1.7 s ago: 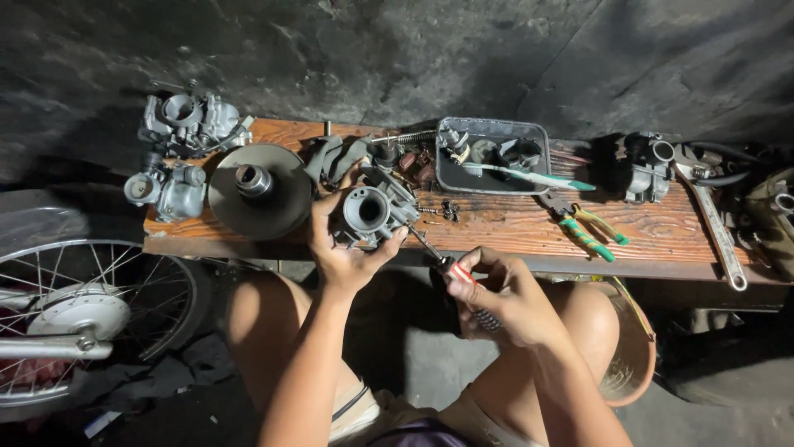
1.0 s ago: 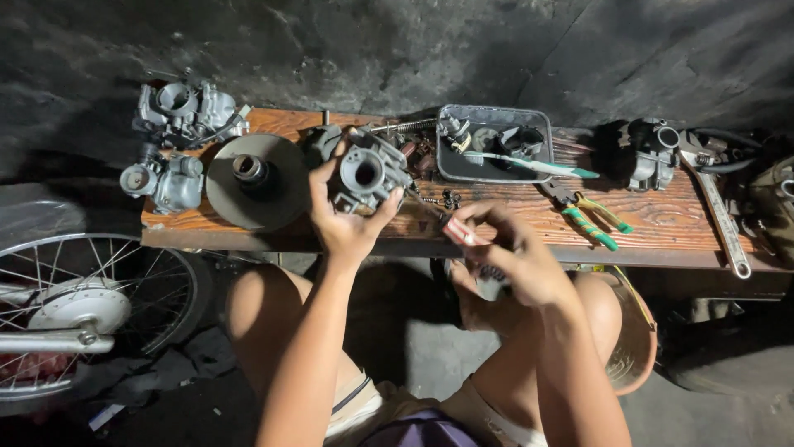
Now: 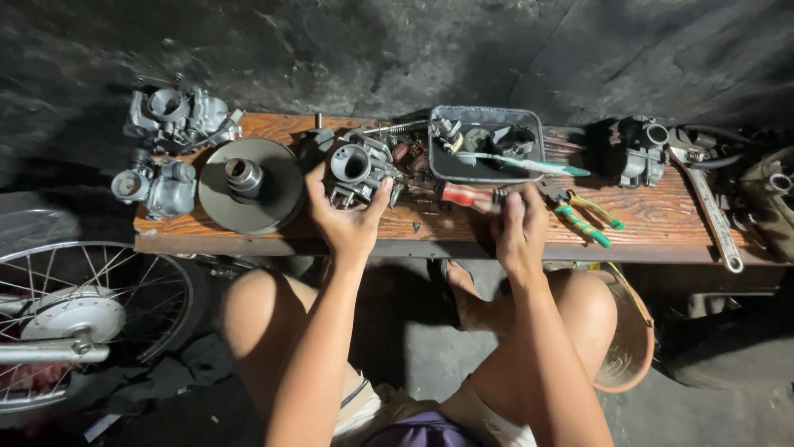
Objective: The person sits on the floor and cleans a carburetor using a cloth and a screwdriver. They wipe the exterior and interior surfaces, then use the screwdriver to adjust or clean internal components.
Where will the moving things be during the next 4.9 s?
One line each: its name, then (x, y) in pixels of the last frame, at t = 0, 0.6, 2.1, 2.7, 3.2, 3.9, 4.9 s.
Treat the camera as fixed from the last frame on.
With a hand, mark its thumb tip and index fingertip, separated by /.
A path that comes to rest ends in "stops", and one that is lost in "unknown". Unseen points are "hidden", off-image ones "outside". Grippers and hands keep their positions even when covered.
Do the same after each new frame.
grey metal carburetor body: (359, 170) (357, 170) (357, 172) (365, 181) (363, 183) (372, 184) (366, 176)
screwdriver with stars-and-stripes handle: (466, 196) (465, 199) (510, 209) (520, 208) stops
left hand: (397, 180)/(342, 159) (395, 183)/(344, 159) (397, 184)/(336, 160) (396, 201)/(339, 170) (393, 202)/(341, 170) (403, 207)/(360, 170) (401, 195)/(351, 163)
right hand: (514, 201)/(496, 210) (518, 201)/(494, 209) (516, 221)/(520, 204) (450, 199)/(447, 196) (403, 190)/(401, 191) (404, 198)/(402, 195) (465, 202)/(464, 191)

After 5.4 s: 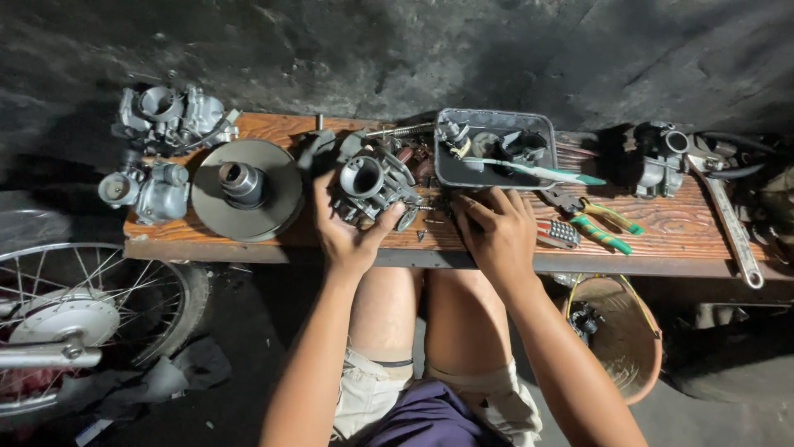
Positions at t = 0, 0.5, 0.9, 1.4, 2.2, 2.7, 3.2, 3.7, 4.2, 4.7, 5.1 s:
grey metal carburetor body: (371, 186) (372, 185) (372, 190) (372, 191) (374, 192) (377, 194) (378, 194) (383, 193) (387, 197) (370, 186) (375, 189)
screwdriver with stars-and-stripes handle: (537, 227) (521, 219) (472, 243) (463, 245) (462, 248) (462, 247) (466, 248) (467, 252) (471, 255) (480, 219) (478, 214)
left hand: (410, 207)/(359, 171) (408, 208)/(358, 172) (406, 210)/(352, 175) (407, 211)/(353, 178) (407, 212)/(355, 180) (411, 214)/(361, 182) (413, 215)/(361, 182) (415, 217)/(366, 186) (417, 219)/(373, 187) (409, 204)/(353, 182) (412, 205)/(355, 180)
right hand: (458, 207)/(458, 200) (522, 235)/(524, 205) (471, 259)/(473, 233) (458, 258)/(462, 236) (452, 260)/(465, 233) (465, 250)/(463, 261) (458, 268)/(476, 251) (467, 261)/(470, 261) (481, 244)/(475, 273) (501, 242)/(515, 210) (528, 218)/(516, 209)

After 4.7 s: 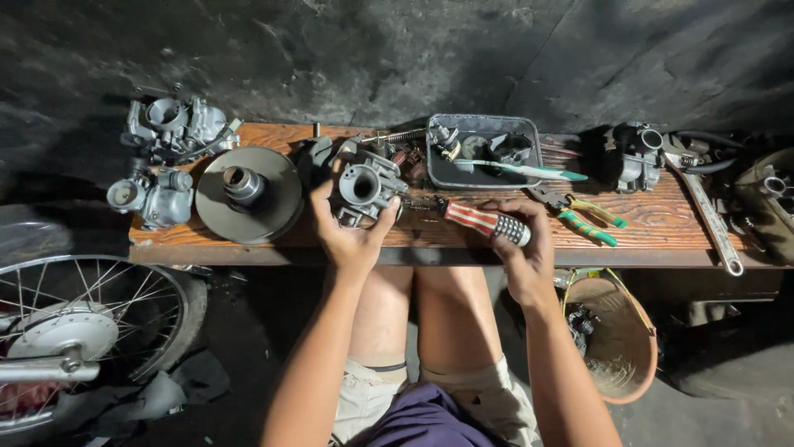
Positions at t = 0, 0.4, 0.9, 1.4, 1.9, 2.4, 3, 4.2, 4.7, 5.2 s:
right hand: (491, 238)/(502, 208) (515, 215)/(504, 208) (516, 224)/(507, 205) (534, 216)/(515, 199) (525, 225)/(514, 199) (527, 227)/(496, 210) (529, 233)/(499, 205) (516, 218)/(503, 209) (516, 220)/(497, 209) (510, 227)/(498, 214)

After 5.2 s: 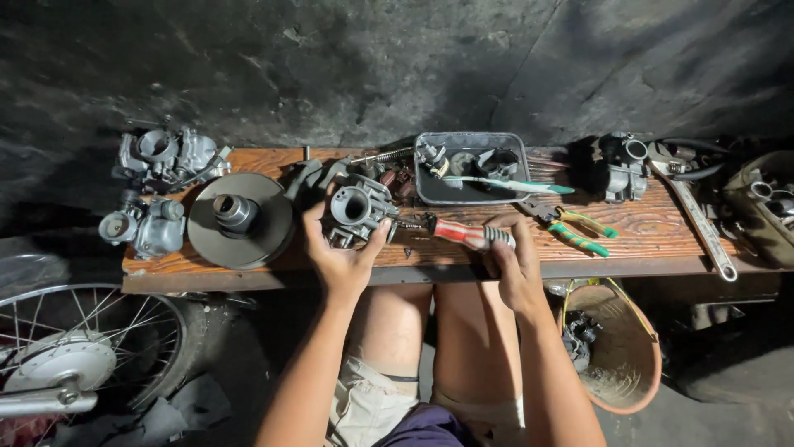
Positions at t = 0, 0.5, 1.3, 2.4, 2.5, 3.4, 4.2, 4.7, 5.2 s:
screwdriver with stars-and-stripes handle: (457, 232) (458, 233) (450, 232) (455, 233) (457, 231) (447, 236) (449, 229) (502, 247) (505, 235)
left hand: (396, 223)/(346, 203) (396, 226)/(344, 204) (397, 225)/(345, 203) (396, 225)/(347, 204) (398, 226)/(348, 205) (399, 227)/(349, 205) (394, 222)/(346, 199) (393, 216)/(339, 188) (396, 218)/(341, 188)
right hand: (500, 242)/(489, 228) (493, 250)/(497, 217) (507, 238)/(477, 233) (494, 240)/(477, 233) (496, 246)/(491, 224) (503, 244)/(487, 252) (496, 240)/(499, 223) (536, 262)/(535, 246) (532, 255)/(535, 235)

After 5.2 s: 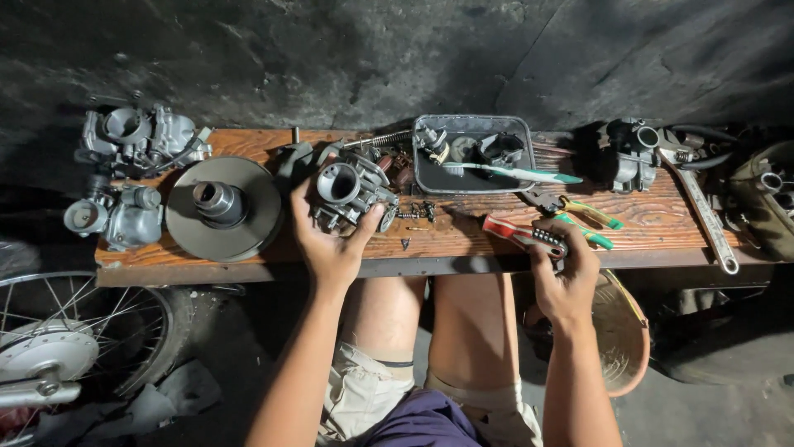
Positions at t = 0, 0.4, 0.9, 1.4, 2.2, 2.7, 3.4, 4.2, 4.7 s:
grey metal carburetor body: (350, 191) (350, 190) (346, 188) (346, 188) (353, 187) (353, 185) (362, 194) (346, 212) (360, 211)
screwdriver with stars-and-stripes handle: (509, 231) (495, 217) (480, 222) (480, 222) (480, 222) (480, 222) (480, 222) (486, 235) (434, 265)
left hand: (388, 207)/(327, 174) (389, 211)/(335, 174) (387, 210)/(338, 173) (370, 214)/(322, 170) (373, 218)/(340, 169) (374, 214)/(336, 166) (391, 223)/(345, 166) (377, 235)/(343, 193) (386, 234)/(351, 201)
right hand: (530, 247)/(533, 226) (510, 243)/(523, 214) (437, 226)/(439, 225) (450, 221)/(443, 220) (372, 207)/(371, 203) (377, 209)/(382, 200) (405, 222)/(394, 216) (490, 251)/(493, 227) (442, 278)/(445, 266)

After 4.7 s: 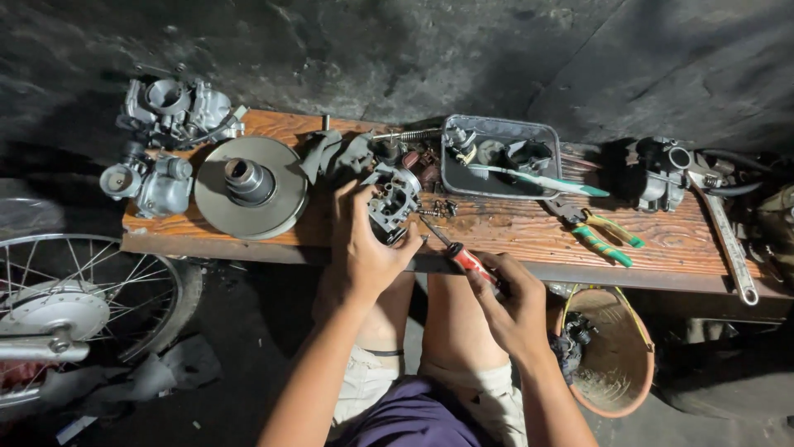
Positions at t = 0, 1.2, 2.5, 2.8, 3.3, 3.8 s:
screwdriver with stars-and-stripes handle: (466, 261) (455, 265) (459, 260) (461, 262) (481, 245) (472, 245)
right hand: (467, 275)/(471, 264) (458, 274)/(455, 270) (449, 266)/(457, 265) (453, 277)/(466, 264) (496, 259)/(506, 239) (528, 254)/(506, 284)

